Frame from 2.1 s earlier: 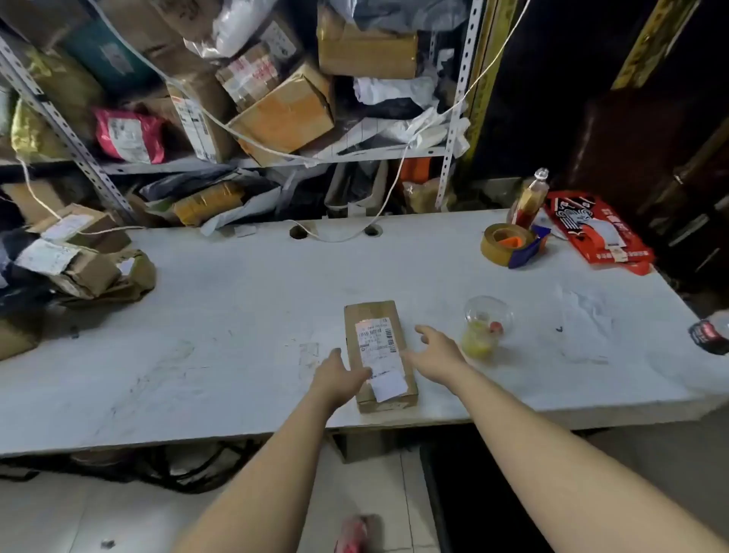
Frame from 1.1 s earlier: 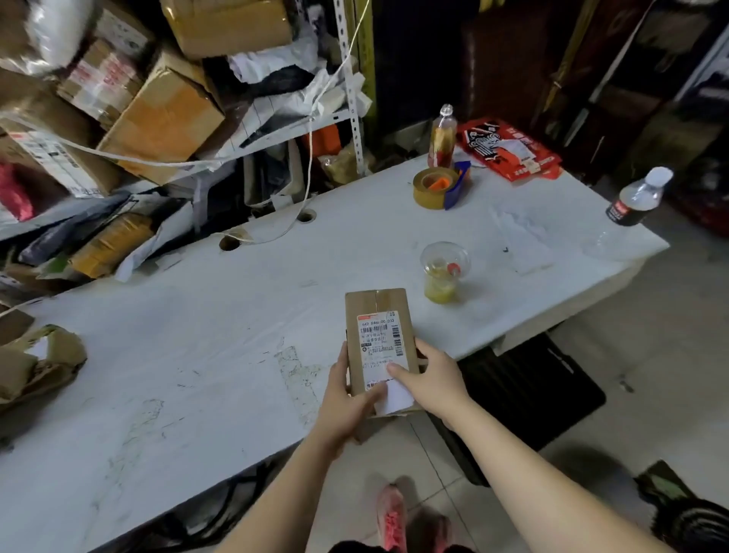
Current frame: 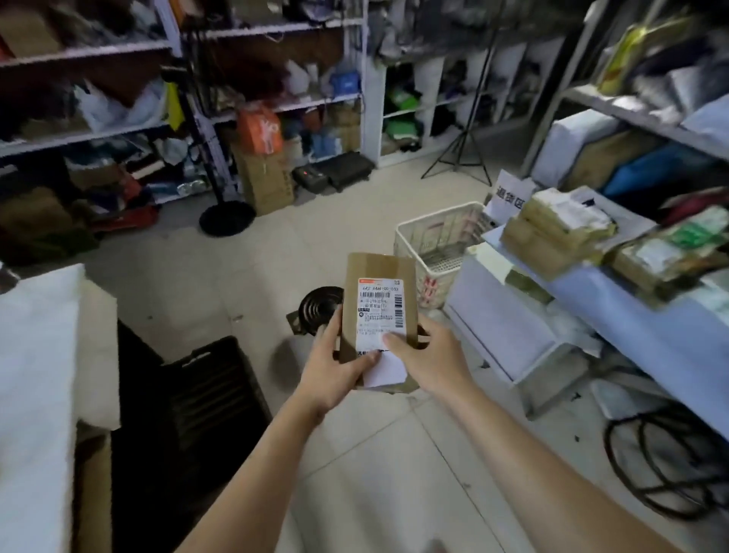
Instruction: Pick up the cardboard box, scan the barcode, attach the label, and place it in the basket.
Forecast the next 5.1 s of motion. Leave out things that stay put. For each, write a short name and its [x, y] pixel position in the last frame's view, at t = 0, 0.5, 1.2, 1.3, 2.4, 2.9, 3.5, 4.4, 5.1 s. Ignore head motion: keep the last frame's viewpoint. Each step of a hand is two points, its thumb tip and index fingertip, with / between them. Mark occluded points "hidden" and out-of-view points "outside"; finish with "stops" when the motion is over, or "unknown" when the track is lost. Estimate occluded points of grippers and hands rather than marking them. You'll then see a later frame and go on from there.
flat brown cardboard box: [379, 320] [645, 326] outside outside outside outside outside outside outside
left hand: [380, 353]/[353, 301] [623, 355]/[631, 302] outside outside [728, 362]/[722, 340] stops
right hand: [386, 337]/[390, 321] [637, 340]/[640, 331] outside outside outside outside outside outside outside

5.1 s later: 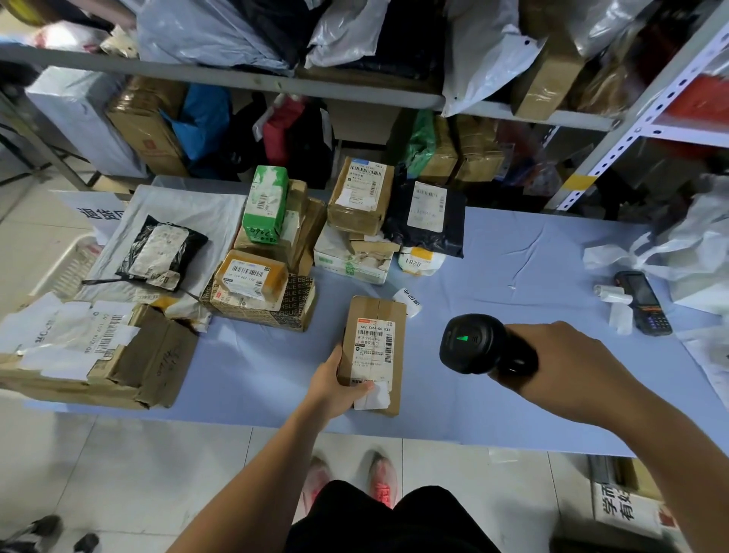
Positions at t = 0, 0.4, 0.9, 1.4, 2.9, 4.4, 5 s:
black handheld barcode scanner: [487, 348] [468, 345] stops
roll of white return labels: [407, 302] [407, 302] [407, 302] [403, 303] [427, 300] [425, 319] [425, 315]
left hand: [372, 385]/[358, 351] [375, 387]/[353, 367] [375, 365]/[344, 338] [360, 324]/[334, 313] [433, 279]/[437, 274] [394, 267]/[390, 268] [370, 305]/[360, 292]
right hand: [495, 366]/[500, 364] [462, 366]/[472, 359] [454, 366]/[474, 353] [416, 309]/[397, 292] [434, 280]/[443, 270] [416, 261]/[422, 266] [396, 306]/[407, 292]

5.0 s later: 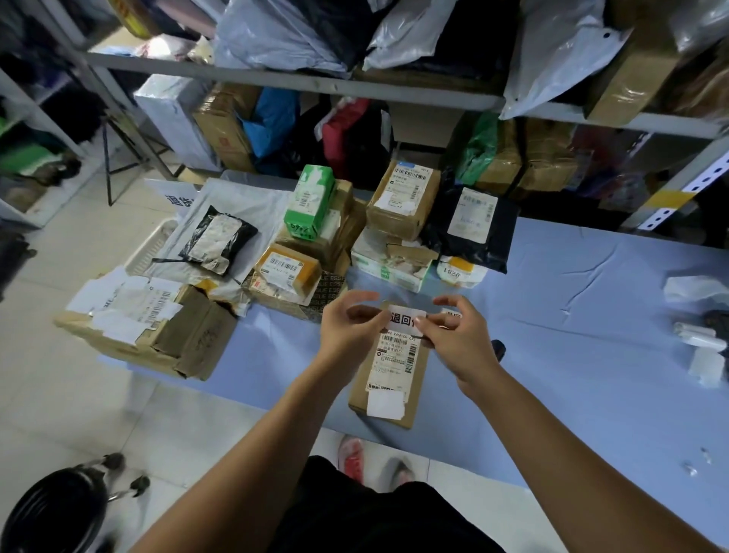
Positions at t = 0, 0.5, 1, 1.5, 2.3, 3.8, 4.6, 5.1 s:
flat brown cardboard box: [392, 366] [392, 366] [392, 366] [393, 364] [350, 391] outside [143, 292] [177, 328]
white return label sticker: [403, 320] [402, 311] [404, 314] [402, 316] [346, 340] outside [146, 273] [183, 312]
left hand: [389, 312]/[380, 297] [384, 306]/[394, 303] [388, 311]/[398, 309] [377, 323]/[364, 320] [337, 405]/[317, 368] outside [125, 302]/[130, 282] [163, 336]/[169, 319]
right hand: [417, 317]/[431, 303] [415, 314]/[413, 310] [416, 314]/[418, 311] [416, 330]/[434, 338] [354, 398]/[361, 388] outside [135, 299]/[143, 296] [169, 334]/[175, 328]

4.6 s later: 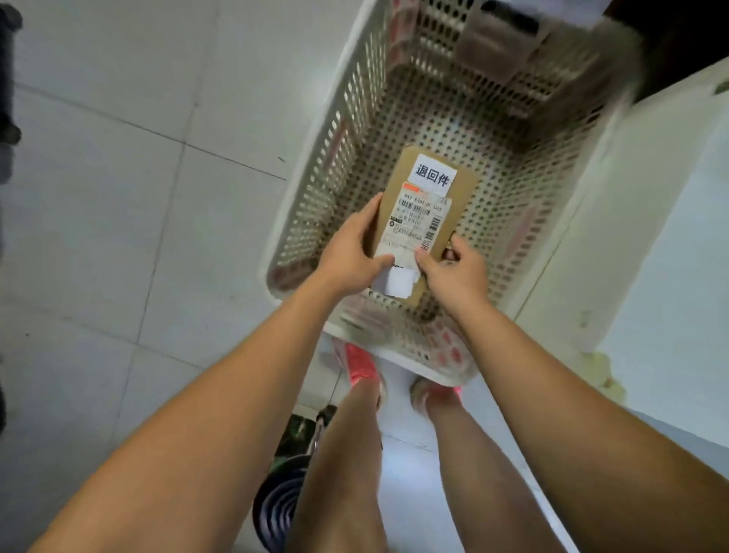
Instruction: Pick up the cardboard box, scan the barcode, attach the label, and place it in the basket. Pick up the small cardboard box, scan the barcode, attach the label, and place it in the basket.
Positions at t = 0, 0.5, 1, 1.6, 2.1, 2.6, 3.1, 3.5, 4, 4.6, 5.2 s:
flat brown cardboard box: [418, 225] [400, 248] [361, 227] [374, 232] [374, 232] [374, 232] [374, 232] [374, 232] hidden hidden hidden
white return label sticker: [433, 174] [411, 219] [369, 196] hidden hidden hidden hidden hidden hidden hidden hidden
left hand: [397, 259]/[383, 193] [385, 269]/[382, 229] [346, 245]/[337, 207] [367, 212]/[380, 148] unknown
right hand: [417, 250]/[424, 237] [395, 264]/[405, 254] [361, 248]/[371, 231] [430, 233]/[454, 184] unknown

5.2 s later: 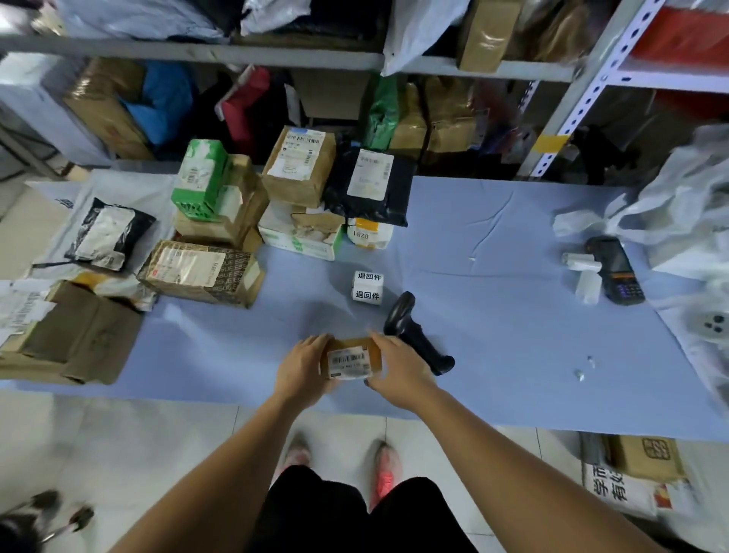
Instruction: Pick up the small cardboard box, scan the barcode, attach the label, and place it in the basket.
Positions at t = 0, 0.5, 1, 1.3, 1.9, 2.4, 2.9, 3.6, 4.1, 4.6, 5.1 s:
small orange-brown cardboard box: [350, 360] [322, 340] [322, 322] [318, 311] [326, 321] [337, 332] stops
black handheld barcode scanner: [415, 334] [403, 324] [376, 311] [382, 308] [408, 316] [418, 321] [417, 327] stops
roll of white return labels: [368, 287] [368, 287] [368, 287] [368, 287] [368, 287] [368, 287] [367, 287] [362, 281] [351, 286] [355, 283] [361, 292]
left hand: [341, 380]/[334, 341] [321, 368]/[297, 349] [321, 349]/[303, 328] [323, 341]/[298, 323] [323, 346]/[305, 323] [324, 348]/[311, 307] [318, 299]/[319, 288] [343, 285]/[339, 260] [340, 265]/[340, 244] [339, 283]/[342, 240] [348, 260]/[357, 257]
right hand: [364, 374]/[371, 327] [410, 352]/[418, 327] [371, 325]/[384, 333] [384, 326]/[396, 335] [411, 338]/[419, 329] [415, 347]/[436, 325] [370, 294]/[377, 275] [362, 272]/[378, 258] [355, 293]/[352, 253] [356, 262]/[361, 247] [354, 264]/[356, 251]

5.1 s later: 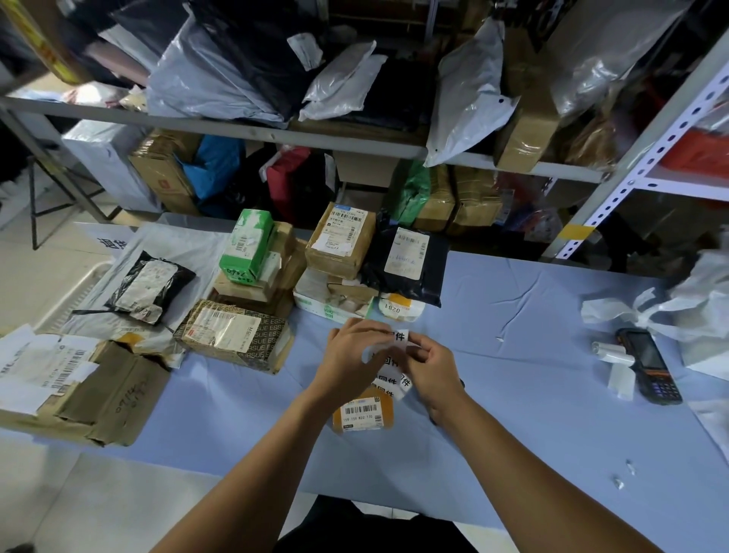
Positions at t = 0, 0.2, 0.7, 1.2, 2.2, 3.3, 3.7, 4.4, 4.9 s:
small orange-brown cardboard box: [363, 412] [363, 412] [363, 412] [363, 412] [363, 412] [345, 392] [344, 387] [345, 390] [337, 395]
white return label sticker: hidden hidden hidden [356, 334] [381, 410] [365, 404] [359, 398] [360, 400] [345, 415]
left hand: [387, 345]/[396, 342] [393, 340]/[386, 355] [388, 342]/[392, 349] [350, 330]/[352, 332] [365, 411]/[367, 400] [320, 400]/[340, 379] [356, 405]/[352, 388] [351, 417]/[336, 395] [341, 418]/[335, 403]
right hand: [392, 348]/[394, 333] [394, 348]/[409, 319] [398, 352]/[405, 309] [415, 346]/[431, 340] [389, 405]/[400, 396] [373, 397]/[379, 379] [365, 393]/[373, 380] [370, 391]/[365, 388] [354, 409]/[349, 400]

